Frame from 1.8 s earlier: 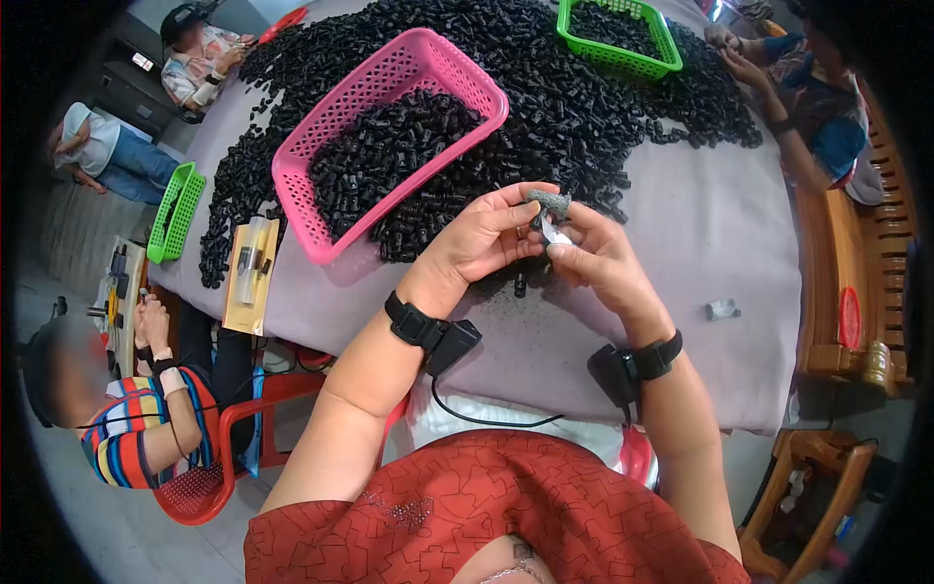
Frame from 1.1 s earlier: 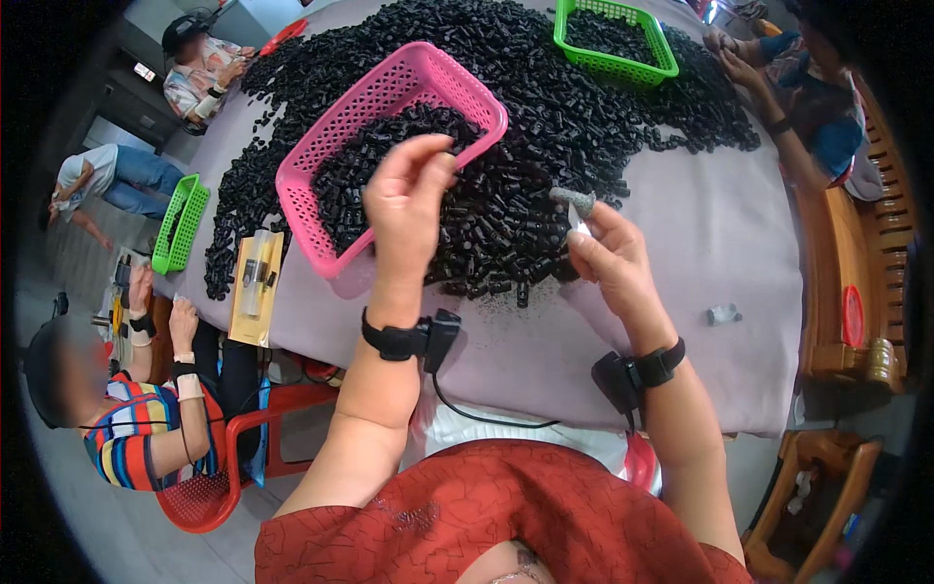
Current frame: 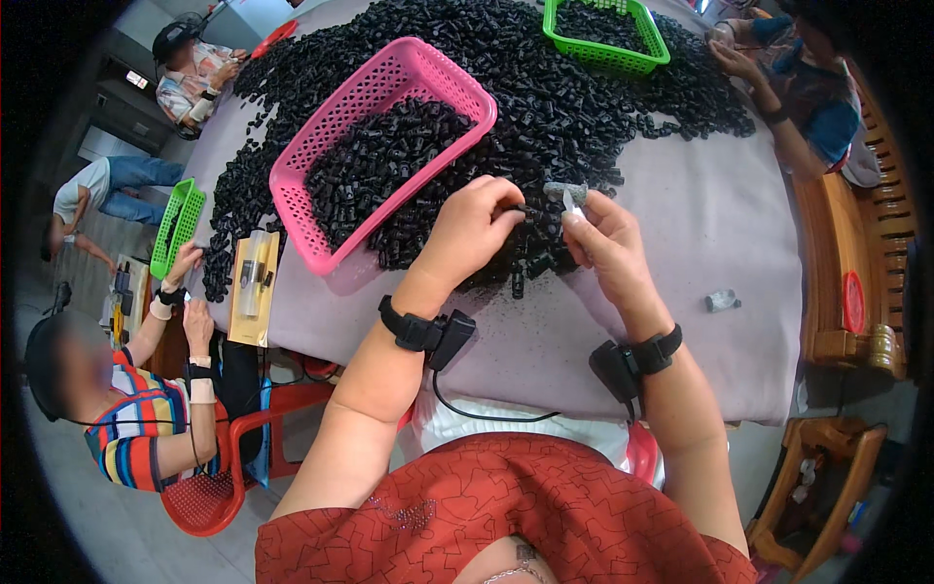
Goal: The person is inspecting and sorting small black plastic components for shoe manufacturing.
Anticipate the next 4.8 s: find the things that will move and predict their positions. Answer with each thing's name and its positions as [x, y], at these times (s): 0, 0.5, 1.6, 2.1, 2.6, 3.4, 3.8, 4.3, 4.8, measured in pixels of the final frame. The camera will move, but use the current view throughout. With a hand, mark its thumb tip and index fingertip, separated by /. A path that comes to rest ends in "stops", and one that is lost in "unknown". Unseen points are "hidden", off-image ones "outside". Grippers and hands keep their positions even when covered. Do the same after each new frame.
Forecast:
small trimming knife: [574, 213] [547, 231] [547, 235] [549, 234] [547, 236] [553, 234] [583, 203] stops
small black plastic component: [515, 209] [519, 205] [528, 221] [528, 221] [528, 221] [533, 220] hidden hidden hidden
left hand: [518, 215]/[519, 200] [508, 191]/[519, 182] [521, 203]/[535, 191] [522, 205]/[537, 192] [523, 203]/[538, 190] [524, 204]/[543, 188] [395, 148]/[392, 136] [519, 289]/[533, 277] [514, 286]/[528, 265]
right hand: [565, 213]/[559, 208] [544, 244]/[537, 206] [544, 247]/[529, 208] [546, 245]/[528, 208] [544, 247]/[528, 209] [546, 243]/[532, 205] [574, 208]/[565, 185] [580, 201]/[574, 193] [576, 203]/[570, 197]

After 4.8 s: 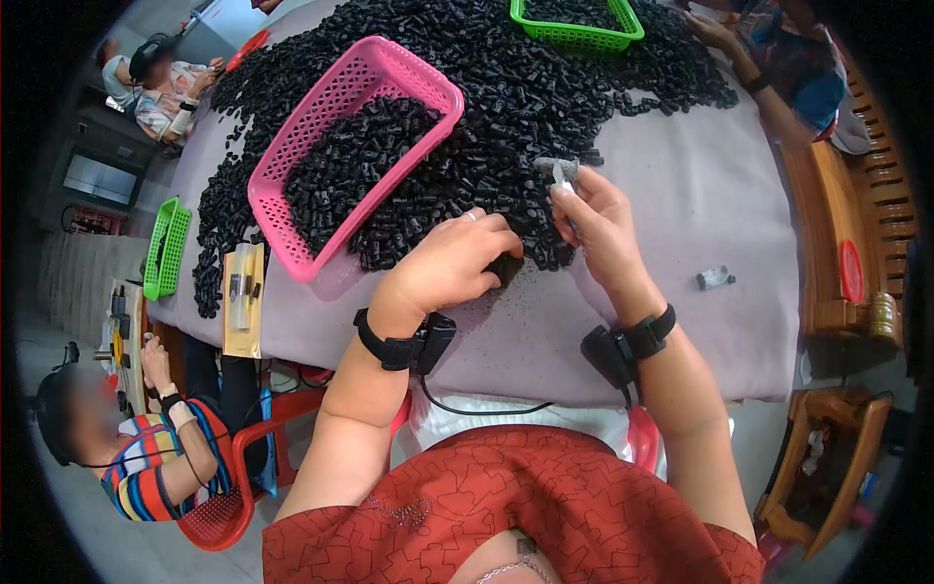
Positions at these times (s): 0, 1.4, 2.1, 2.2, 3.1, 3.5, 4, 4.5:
small trimming knife: [563, 185] [543, 212] [559, 206] [561, 205] [523, 220] [523, 220] [525, 218] [530, 212]
small black plastic component: [505, 266] [520, 206] [534, 201] [538, 207] [510, 197] [509, 200] stops
left hand: [499, 278]/[512, 255] [522, 200]/[516, 174] [527, 210]/[528, 187] [529, 212]/[532, 196] [493, 185]/[505, 178] [496, 188]/[509, 174] stops
right hand: [555, 188]/[549, 182] [524, 226]/[520, 195] [533, 224]/[536, 188] [534, 218]/[537, 185] [524, 227]/[515, 186] [524, 226]/[511, 190] [526, 229]/[511, 191] [527, 221]/[512, 195]

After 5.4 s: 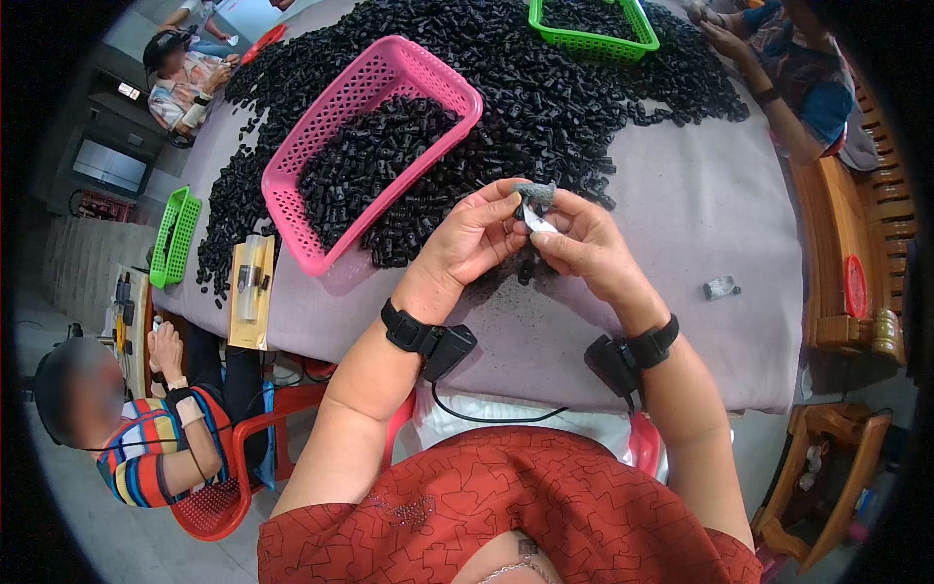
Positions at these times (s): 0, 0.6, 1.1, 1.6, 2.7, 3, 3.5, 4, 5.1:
small trimming knife: [537, 223] [554, 206] [563, 203] [560, 203] [535, 228] [544, 218] [558, 209] [554, 210] [535, 229]
small black plastic component: hidden hidden hidden [533, 255] [519, 210] [524, 215] [509, 193] [503, 194] [521, 213]
left hand: [514, 194]/[527, 182] [447, 157]/[446, 143] [522, 246]/[510, 228] [531, 264]/[534, 246] [512, 196]/[520, 179] [518, 203]/[529, 184] [496, 180]/[508, 173] [490, 180]/[505, 174] [513, 196]/[529, 179]
right hand: [537, 231]/[521, 196] [547, 214]/[535, 197] [556, 205]/[549, 202] [554, 205]/[554, 208] [534, 236]/[518, 198] [539, 225]/[525, 204] [551, 208]/[543, 200] [548, 213]/[541, 208] [535, 235]/[517, 196]

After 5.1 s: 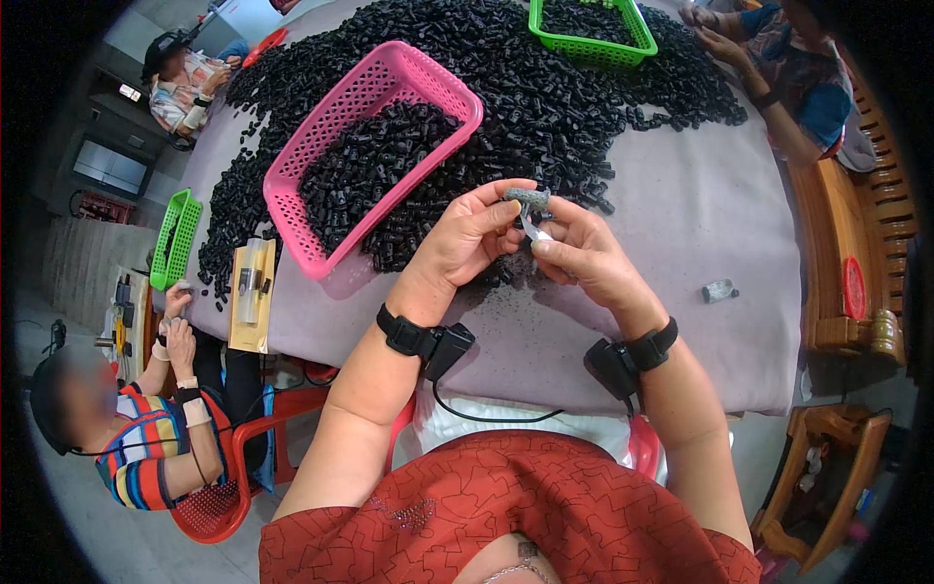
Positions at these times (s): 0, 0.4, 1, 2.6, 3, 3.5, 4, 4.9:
small trimming knife: [536, 234] [537, 235] [540, 231] [558, 213] [573, 200] [571, 200] [558, 208] [537, 227]
small black plastic component: hidden hidden hidden hidden hidden [540, 219] [532, 197] [526, 204]
left hand: [514, 201]/[530, 184] [514, 204]/[531, 185] [515, 205]/[532, 185] [443, 164]/[441, 147] [475, 182]/[475, 164] [539, 226]/[542, 212] [520, 194]/[529, 187] [516, 189]/[526, 179]
right hand: [535, 239]/[517, 202] [537, 241]/[518, 206] [538, 237]/[520, 219] [552, 215]/[540, 197] [567, 199]/[559, 194] [568, 196]/[562, 198] [552, 211]/[543, 198] [537, 239]/[525, 190]

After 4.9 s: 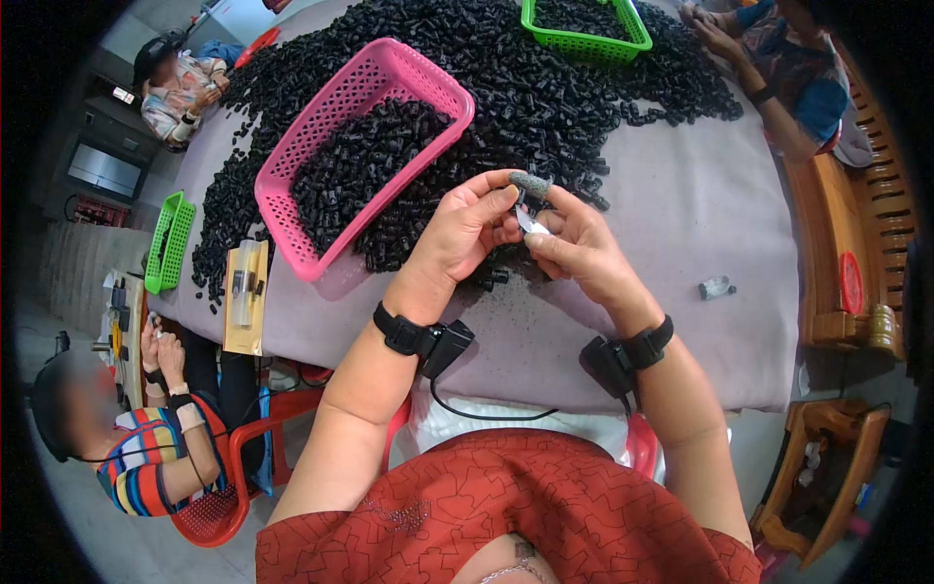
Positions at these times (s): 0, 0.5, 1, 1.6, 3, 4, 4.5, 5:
small trimming knife: [531, 225] [535, 227] [542, 218] [556, 205] [533, 226] [526, 206] [523, 212] [536, 191]
small black plastic component: [520, 201] [517, 212] [521, 212] [503, 192] [517, 208] [490, 201] [486, 199] hidden
left hand: [509, 186]/[520, 176] [514, 193]/[528, 182] [513, 195]/[530, 184] [488, 175]/[503, 174] [511, 192]/[523, 180] [485, 183]/[506, 171] [478, 182]/[501, 171] [384, 132]/[381, 116]
right hand: [531, 237]/[518, 187] [532, 234]/[518, 199] [535, 227]/[520, 203] [550, 205]/[543, 199] [531, 237]/[515, 190] [522, 220]/[506, 207] [519, 230]/[501, 204] [529, 202]/[524, 205]

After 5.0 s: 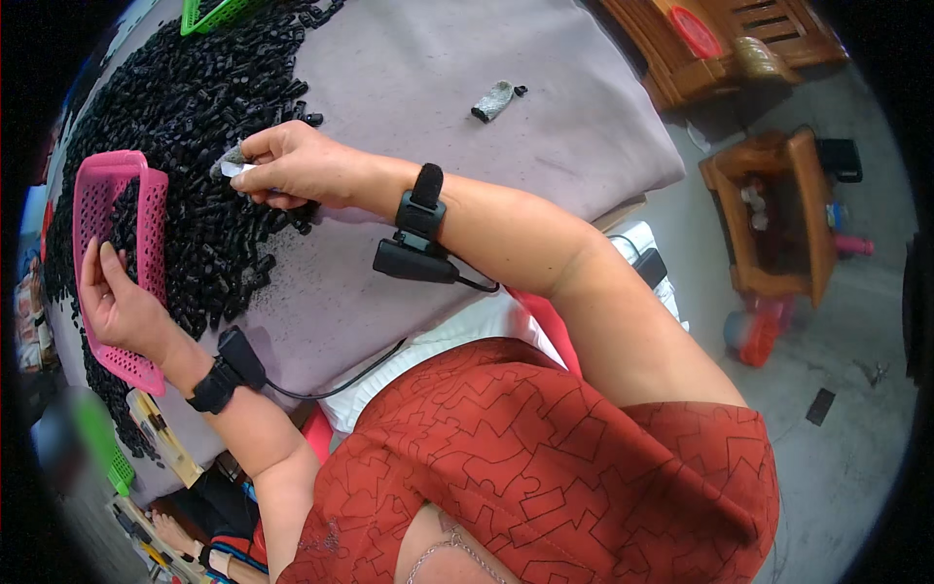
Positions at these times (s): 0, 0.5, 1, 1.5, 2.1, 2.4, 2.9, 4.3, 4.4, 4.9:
small trimming knife: [236, 169] [268, 148] [240, 168] [253, 133] [315, 114] [260, 177] [284, 84] [247, 155] [250, 151] [361, 72]
small black plastic component: hidden hidden hidden [214, 201] [217, 192] [217, 191] [205, 185] [214, 171] [220, 171] [225, 182]
left hand: [112, 242]/[104, 231] [256, 207]/[250, 172] [483, 325]/[506, 306] [229, 212]/[215, 192] [222, 201]/[218, 185] [219, 194]/[215, 181] [208, 188]/[201, 177] [210, 181]/[211, 164] [213, 183]/[216, 164] [217, 192]/[222, 172]
right hand: [234, 185]/[238, 188] [247, 170]/[249, 174] [239, 181]/[243, 184] [251, 146]/[247, 145] [308, 131]/[315, 127] [258, 189]/[266, 176] [280, 96]/[291, 88] [244, 158]/[242, 150] [245, 162]/[241, 154] [350, 95]/[345, 70]

